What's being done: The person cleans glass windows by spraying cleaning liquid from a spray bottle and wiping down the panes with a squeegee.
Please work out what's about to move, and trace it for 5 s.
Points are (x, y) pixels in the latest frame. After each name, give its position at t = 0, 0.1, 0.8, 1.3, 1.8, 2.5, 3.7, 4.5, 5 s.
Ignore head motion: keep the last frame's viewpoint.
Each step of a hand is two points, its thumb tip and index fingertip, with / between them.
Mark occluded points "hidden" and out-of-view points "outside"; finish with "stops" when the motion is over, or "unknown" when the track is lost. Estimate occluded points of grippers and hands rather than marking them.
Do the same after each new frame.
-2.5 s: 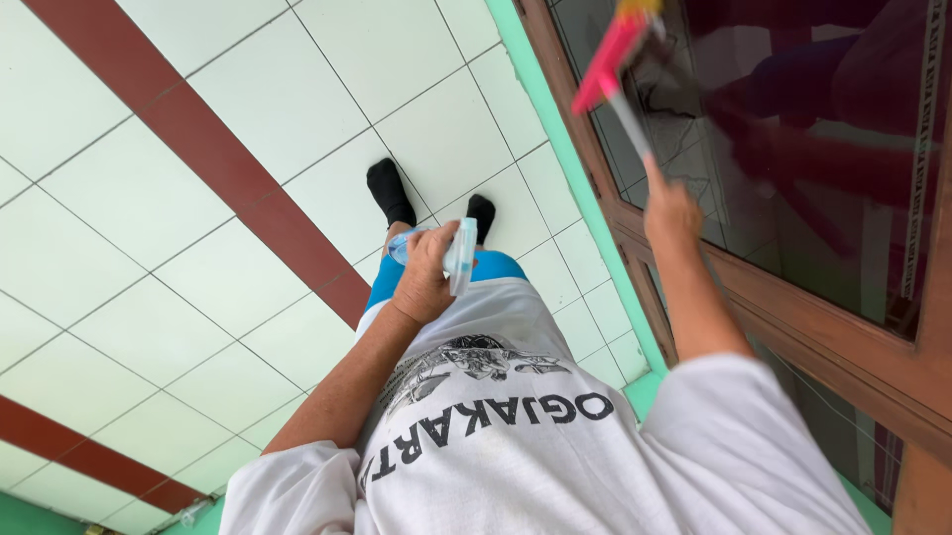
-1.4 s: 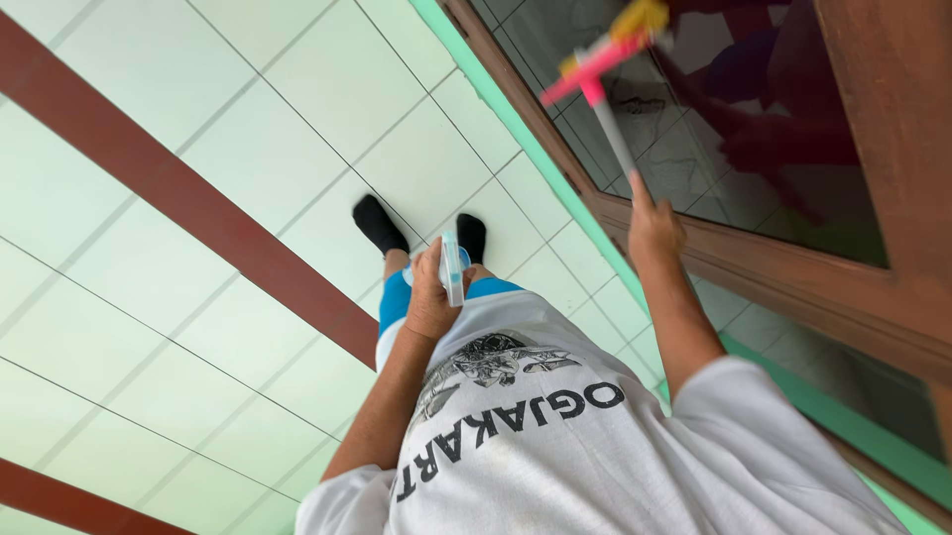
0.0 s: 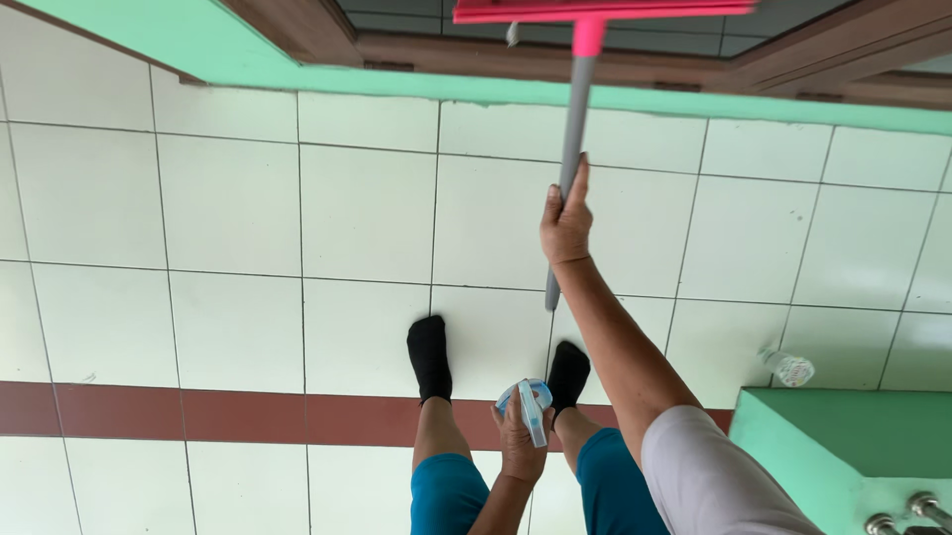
pink squeegee with gray handle: (580, 86) (557, 101) (502, 93) (496, 78) (528, 68) (601, 83) (703, 95) (697, 92) (671, 90)
right hand: (560, 182)/(595, 150) (542, 186)/(573, 155) (474, 165)/(506, 138) (465, 121)/(499, 98) (489, 127)/(528, 101) (556, 165)/(587, 143) (650, 129)/(704, 115) (634, 127)/(692, 118) (603, 141)/(660, 124)

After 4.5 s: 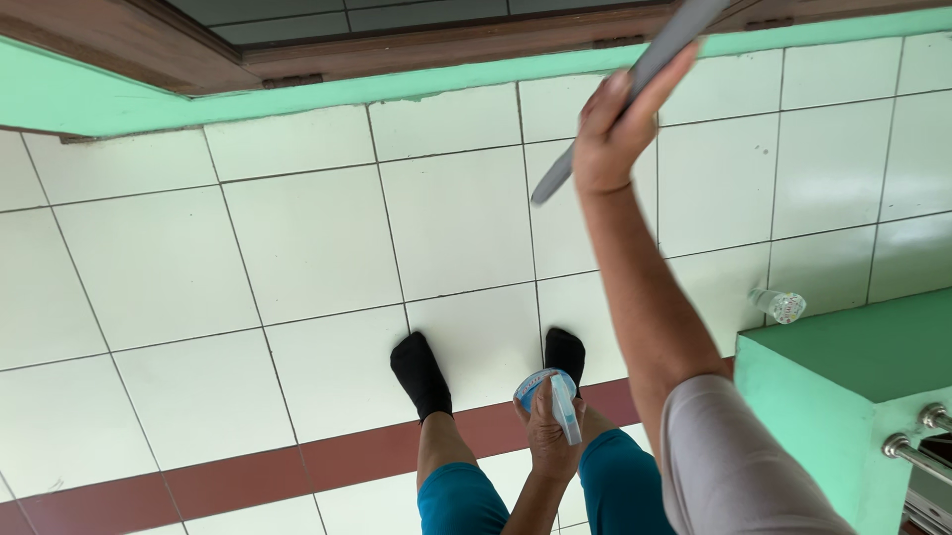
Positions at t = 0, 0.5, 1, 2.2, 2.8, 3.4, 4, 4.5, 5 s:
pink squeegee with gray handle: (693, 18) (662, 21) (541, 62) outside (429, 44) outside outside outside (681, 4)
blue spray bottle: (553, 398) (553, 400) (559, 395) (553, 415) (539, 424) (542, 418) (547, 420) (557, 410) (564, 403)
left hand: (580, 403)/(551, 374) (581, 405)/(552, 376) (586, 398)/(560, 370) (582, 416)/(549, 386) (582, 422)/(540, 390) (569, 416)/(533, 387) (573, 422)/(543, 391) (587, 415)/(557, 383) (590, 410)/(562, 378)
right hand: (623, 77)/(692, 52) (588, 101)/(655, 67) (514, 161)/(549, 129) (440, 51)/(507, 6) (410, 185)/(439, 146) (396, 123)/(436, 73) outside (607, 98)/(684, 47) (603, 134)/(659, 96)

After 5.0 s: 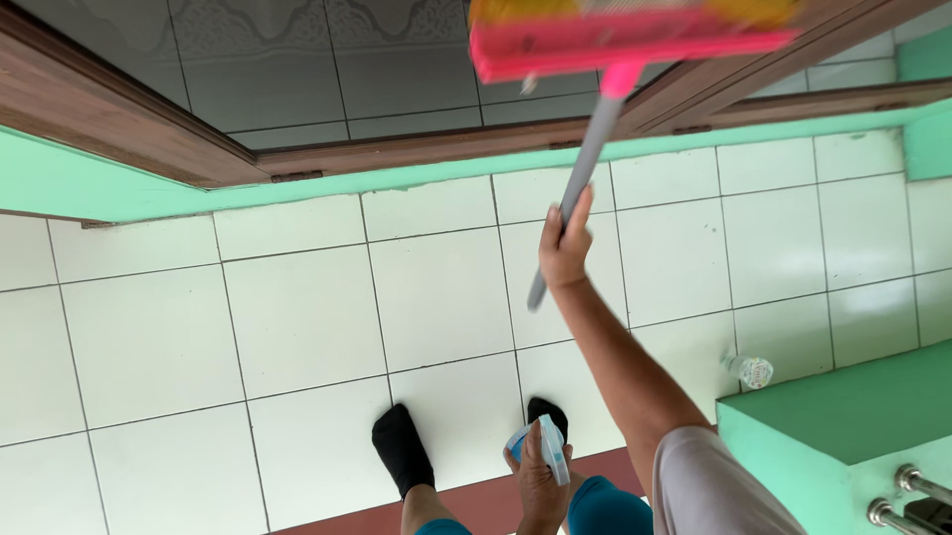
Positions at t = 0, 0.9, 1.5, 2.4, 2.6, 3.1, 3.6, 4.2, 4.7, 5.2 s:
pink squeegee with gray handle: (605, 116) (557, 135) (700, 88) (624, 515) (508, 528) (315, 519) (327, 526) (212, 386) (162, 360) outside
blue spray bottle: (541, 446) (540, 445) (541, 473) outside outside outside outside outside outside outside
left hand: (566, 452)/(538, 420) (567, 452)/(539, 419) (566, 482)/(539, 450) outside outside outside outside outside outside outside
right hand: (557, 205)/(596, 177) (536, 222)/(568, 193) (638, 185)/(696, 154) outside/(669, 507) outside/(558, 518) outside/(418, 524) outside (160, 499)/(202, 455) (96, 463)/(145, 424) outside

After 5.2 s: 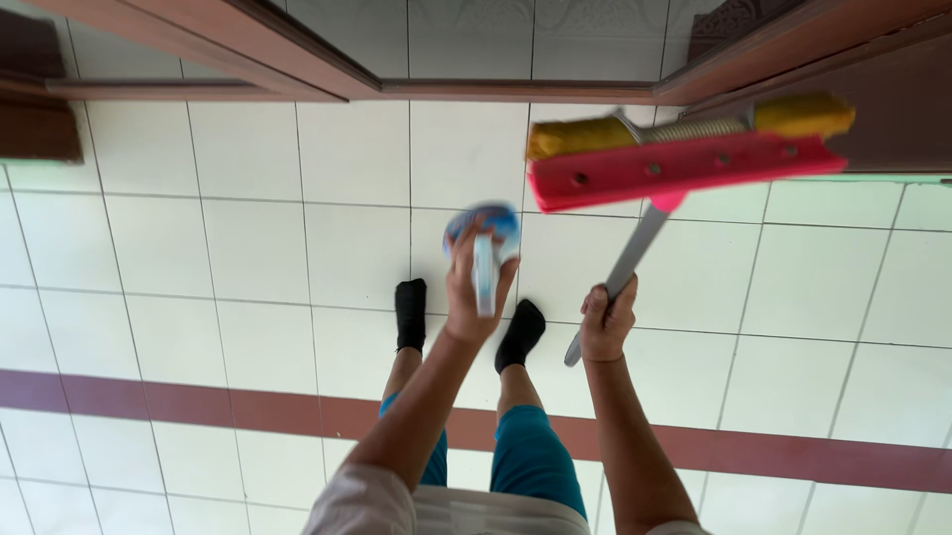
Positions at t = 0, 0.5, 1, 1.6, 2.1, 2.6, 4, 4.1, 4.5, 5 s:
pink squeegee with gray handle: (652, 223) (638, 21) (646, 41) (643, 49) (520, 59) (555, 63) (468, 75) (481, 71) (522, 22) (569, 28)
blue spray bottle: (482, 248) (467, 363) (472, 352) (478, 353) (489, 352) stops
left hand: (514, 262)/(491, 235) (489, 388)/(484, 356) (499, 379)/(494, 345) (506, 375)/(500, 342) (519, 372)/(513, 341) (518, 369)/(515, 342) (539, 387)/(528, 344) (537, 387)/(527, 347) (527, 382)/(522, 348) (522, 381)/(519, 347)
right hand: (602, 288)/(629, 263) (551, 109)/(599, 87) (561, 110)/(608, 96) (559, 123)/(609, 106) (463, 158)/(509, 131) (485, 157)/(527, 134) (453, 162)/(465, 138) (462, 157)/(476, 131) (478, 106)/(500, 82) (505, 98)/(546, 78)

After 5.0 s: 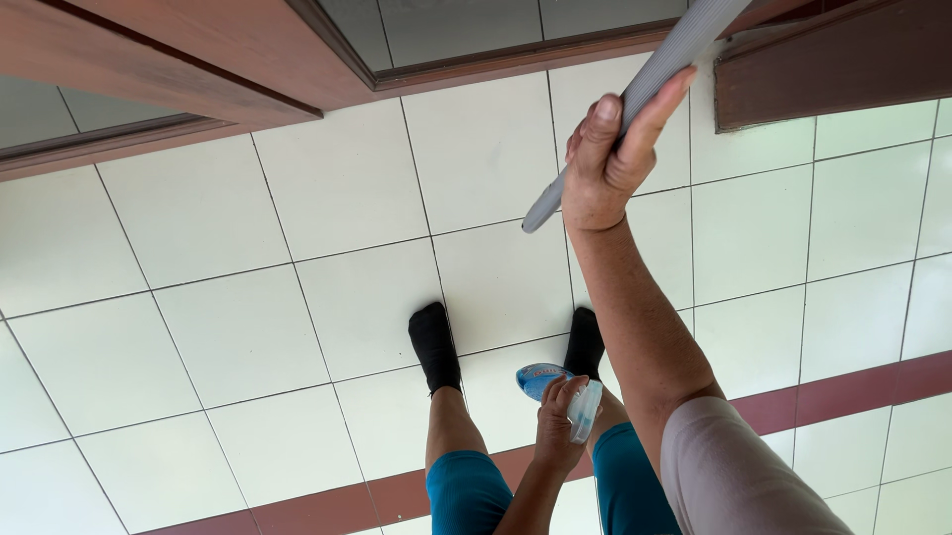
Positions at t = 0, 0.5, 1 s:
pink squeegee with gray handle: (705, 22) (670, 43) (669, 75)
right hand: (603, 115)/(675, 87) (594, 156)/(647, 125) (627, 160)/(669, 135)

